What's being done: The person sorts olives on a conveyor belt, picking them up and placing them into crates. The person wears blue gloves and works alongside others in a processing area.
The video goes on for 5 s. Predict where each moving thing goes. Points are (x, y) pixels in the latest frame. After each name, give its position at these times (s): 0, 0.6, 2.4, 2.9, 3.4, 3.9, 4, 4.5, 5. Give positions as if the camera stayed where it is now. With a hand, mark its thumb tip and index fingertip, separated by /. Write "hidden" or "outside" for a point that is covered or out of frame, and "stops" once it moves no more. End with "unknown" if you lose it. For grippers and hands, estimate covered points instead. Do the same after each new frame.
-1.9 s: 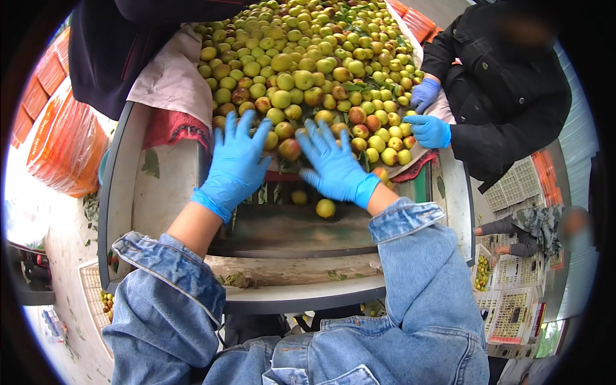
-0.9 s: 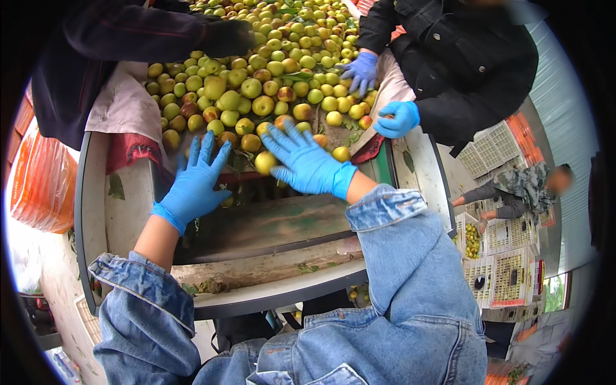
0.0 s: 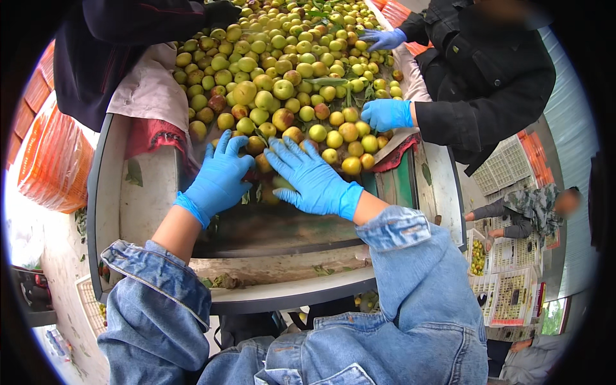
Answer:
left hand: (244, 186)/(255, 155) (265, 185)/(272, 174) (243, 186)/(254, 140) (270, 193)/(288, 174) (260, 225)/(273, 207) (260, 221)/(268, 210) (263, 210)/(266, 201) (247, 179)/(244, 143) (246, 170)/(248, 150)
right hand: (278, 184)/(273, 144) (248, 104)/(246, 74) (335, 177)/(335, 135) (343, 155)/(353, 121) (270, 170)/(260, 158) (208, 121)/(205, 96) (214, 129)/(211, 97) (270, 147)/(263, 116) (250, 165)/(242, 128)

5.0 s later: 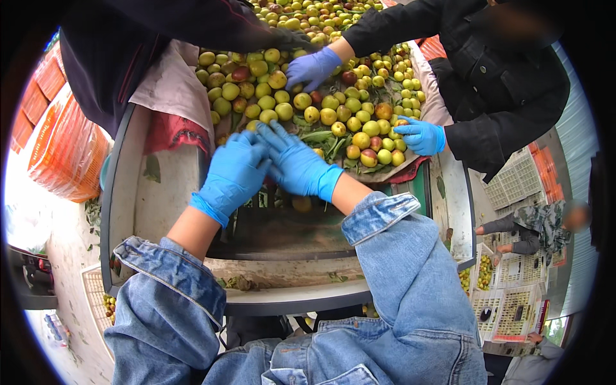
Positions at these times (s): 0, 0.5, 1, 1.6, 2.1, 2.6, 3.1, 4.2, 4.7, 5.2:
orange-yellow blemished fruit: (383, 112) (383, 112) (383, 112) (383, 112) (383, 112) (367, 146) (459, 209) hidden hidden hidden
left hand: (262, 174)/(263, 155) (272, 194)/(288, 158) (270, 200)/(294, 161) (276, 203)/(299, 176) (269, 194)/(281, 148) (262, 196)/(265, 144) (267, 194)/(291, 168) (268, 187)/(276, 159) (265, 158)/(264, 151) (290, 179)/(288, 174)
right hand: (265, 169)/(258, 132) (346, 202)/(352, 159) (338, 178)/(346, 137) (355, 119)/(377, 97) (305, 187)/(305, 149) (329, 169)/(323, 146) (428, 197)/(428, 179) (290, 193)/(280, 154) (254, 151)/(242, 137) (274, 167)/(254, 146)

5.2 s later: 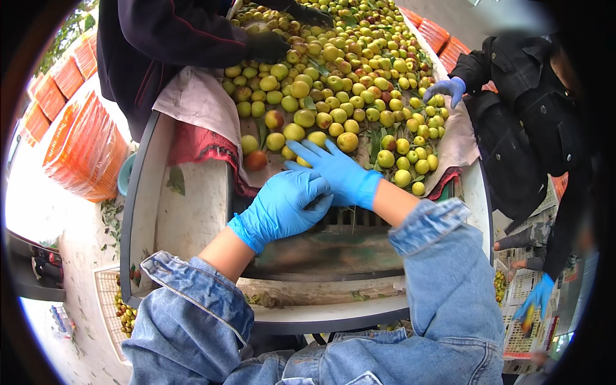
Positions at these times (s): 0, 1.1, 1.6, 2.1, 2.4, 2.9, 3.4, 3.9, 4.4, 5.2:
round yellow fruit: hidden hidden hidden hidden (424, 160) (413, 166) (429, 197) (423, 167) hidden hidden
left hand: (327, 199)/(326, 195) (302, 213)/(325, 183) (299, 228)/(320, 203) (299, 225)/(320, 199) (304, 214)/(324, 192) (298, 206)/(313, 170) (307, 218)/(320, 196) (313, 223)/(323, 208) (298, 209)/(313, 179) (298, 190)/(298, 175)
right hand: (308, 184)/(288, 161) (378, 184)/(395, 150) (385, 187)/(403, 153) (376, 174)/(398, 146) (353, 192)/(366, 154) (406, 174)/(409, 155) (421, 209)/(411, 183) (404, 161)/(401, 145) (352, 181)/(328, 167) (299, 153)/(286, 145)

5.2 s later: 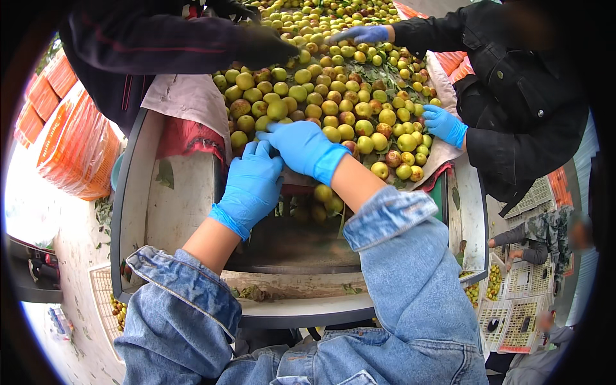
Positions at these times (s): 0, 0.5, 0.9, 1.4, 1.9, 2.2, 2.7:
round yellow-green fruit: hidden hidden (299, 124) (317, 125) hidden hidden hidden
left hand: (282, 183)/(282, 168) (279, 193)/(277, 179) (296, 193)/(302, 184) (287, 192)/(304, 159) (274, 193)/(291, 151) (288, 195)/(308, 164) (280, 193)/(285, 174)
right hand: (282, 146)/(269, 139) (311, 139)/(290, 133) (353, 155)/(333, 140) (319, 137)/(328, 122) (488, 349)/(490, 351) (494, 255)/(506, 237) (293, 152)/(290, 127)

